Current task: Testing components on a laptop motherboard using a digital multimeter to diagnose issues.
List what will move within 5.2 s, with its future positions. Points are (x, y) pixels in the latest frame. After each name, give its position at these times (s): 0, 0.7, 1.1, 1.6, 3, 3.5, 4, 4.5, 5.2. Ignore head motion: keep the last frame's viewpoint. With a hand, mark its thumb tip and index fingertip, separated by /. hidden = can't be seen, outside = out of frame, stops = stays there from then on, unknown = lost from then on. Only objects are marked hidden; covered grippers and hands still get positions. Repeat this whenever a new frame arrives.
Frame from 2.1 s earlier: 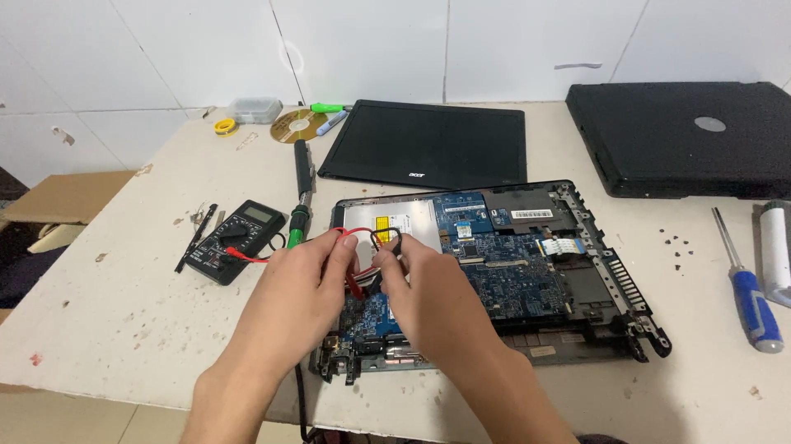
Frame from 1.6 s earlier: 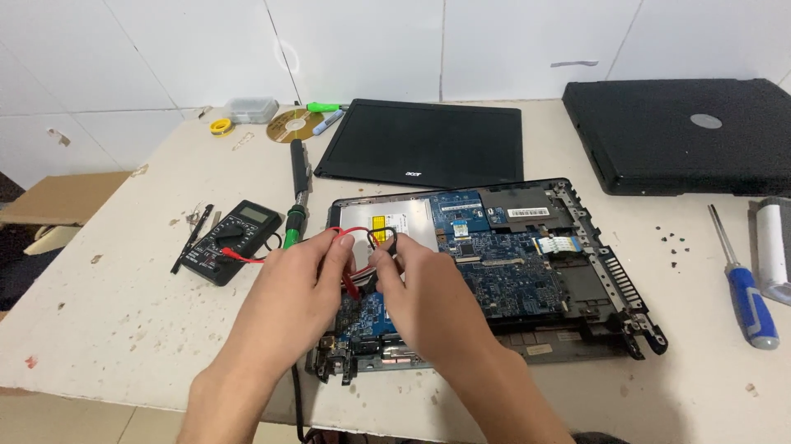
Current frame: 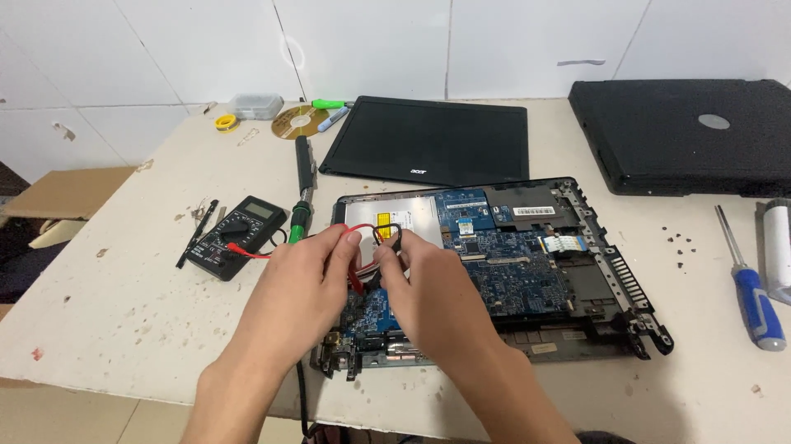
red multimeter probe: (355, 281) (354, 281) (355, 279) (355, 282) (353, 282) (357, 282) (356, 282) (349, 263) (352, 264)
black multimeter probe: (377, 276) (376, 276) (377, 276) (377, 275) (375, 277) (376, 269) (363, 258) (352, 244) (356, 240)
left hand: (354, 235)/(342, 277) (354, 236)/(345, 276) (354, 235)/(343, 278) (355, 235)/(345, 278) (354, 236)/(344, 280) (369, 245)/(351, 288) (370, 254)/(356, 285) (368, 239)/(362, 255) (376, 244)/(371, 254)
right hand: (376, 250)/(384, 273) (377, 250)/(386, 277) (377, 250)/(385, 277) (377, 252)/(381, 272) (374, 252)/(382, 278) (371, 260)/(373, 276) (364, 272)/(361, 235) (390, 218)/(422, 242) (461, 92)/(471, 89)

